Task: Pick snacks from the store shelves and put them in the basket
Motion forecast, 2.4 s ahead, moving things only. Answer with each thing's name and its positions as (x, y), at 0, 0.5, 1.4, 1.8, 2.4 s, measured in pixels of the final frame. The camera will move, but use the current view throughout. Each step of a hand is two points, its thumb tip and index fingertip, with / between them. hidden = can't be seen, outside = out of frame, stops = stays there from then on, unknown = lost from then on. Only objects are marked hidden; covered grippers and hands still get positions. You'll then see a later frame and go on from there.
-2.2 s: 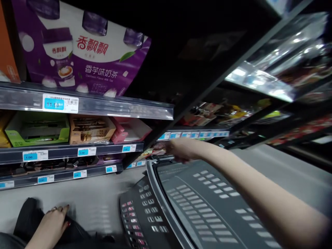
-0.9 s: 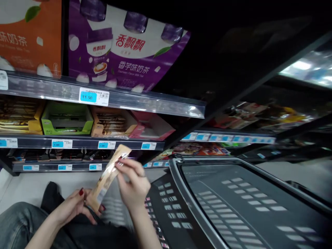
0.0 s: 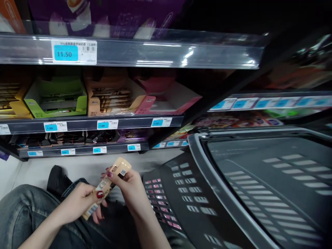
beige milk tea stick sachet: (105, 187) (97, 175) (101, 172) (103, 183) (94, 181)
left hand: (103, 189)/(106, 206) (80, 170)/(79, 170) (78, 169)/(79, 170) (80, 163)/(81, 167) (73, 160)/(74, 164)
right hand: (106, 171)/(106, 170) (116, 171)/(118, 176) (123, 171)/(123, 167) (120, 192)/(120, 180) (119, 200)/(115, 192)

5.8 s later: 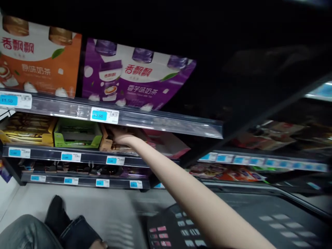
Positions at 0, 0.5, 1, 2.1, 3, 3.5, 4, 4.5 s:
beige milk tea stick sachet: hidden (150, 189) (97, 219) (124, 235) (117, 234) (108, 213) (110, 209) (121, 223)

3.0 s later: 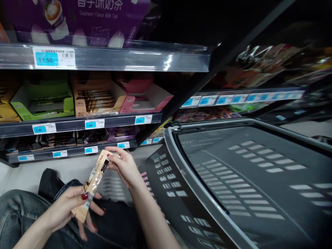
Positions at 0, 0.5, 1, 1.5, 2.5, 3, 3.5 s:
beige milk tea stick sachet: (93, 183) (83, 169) (84, 164) (90, 173) (89, 165) (61, 220) (91, 188)
left hand: (90, 192)/(98, 194) (64, 164)/(67, 159) (61, 164)/(65, 161) (63, 182)/(59, 176) (66, 170)/(67, 170) (83, 180)/(86, 173) (78, 180)/(82, 173)
right hand: (107, 154)/(106, 149) (106, 162)/(107, 160) (107, 162)/(108, 158) (117, 166)/(117, 170) (116, 158)/(117, 158) unknown

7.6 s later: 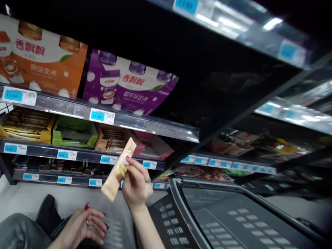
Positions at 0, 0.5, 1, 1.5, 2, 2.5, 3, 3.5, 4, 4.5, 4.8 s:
beige milk tea stick sachet: (119, 169) (105, 230) (112, 238) (112, 235) (104, 206) (110, 224) (107, 206) (94, 223) (83, 224) (118, 235) (119, 245)
left hand: (89, 203)/(105, 219) (105, 244)/(101, 244) outside outside (85, 198)/(83, 195) (87, 220)/(82, 219) (90, 206)/(87, 194) (90, 219)/(89, 215) (79, 199)/(77, 202) outside outside
right hand: (128, 168)/(123, 164) (109, 208)/(107, 200) (116, 197)/(111, 203) (117, 196)/(112, 201) (125, 207)/(124, 209) (140, 226)/(144, 235) (130, 203)/(128, 203) (99, 215)/(98, 216) (84, 236)/(83, 247) (123, 192)/(123, 196) (116, 198)/(117, 202)

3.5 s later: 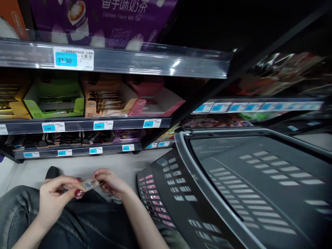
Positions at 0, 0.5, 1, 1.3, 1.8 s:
beige milk tea stick sachet: (87, 185) (78, 187) (113, 192) (113, 200) (109, 194)
left hand: (79, 184)/(77, 180) (67, 168)/(66, 171) (114, 225)/(112, 212) (122, 229)/(121, 237) (114, 220)/(111, 214)
right hand: (95, 178)/(94, 179) (83, 196)/(83, 204) (116, 154)/(118, 158) (108, 160)/(111, 164) (124, 172)/(112, 166)

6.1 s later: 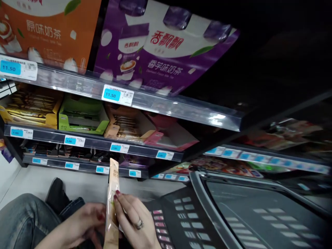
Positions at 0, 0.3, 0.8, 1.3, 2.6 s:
beige milk tea stick sachet: (112, 205) (113, 212) (129, 222) (138, 244) (125, 233)
left hand: (105, 211)/(119, 220) (118, 241)/(119, 236) outside (118, 239)/outside outside
right hand: (119, 209)/(110, 201) (129, 196)/(126, 183) (134, 194)/(132, 192) (161, 209)/(149, 207) (126, 189)/(125, 197)

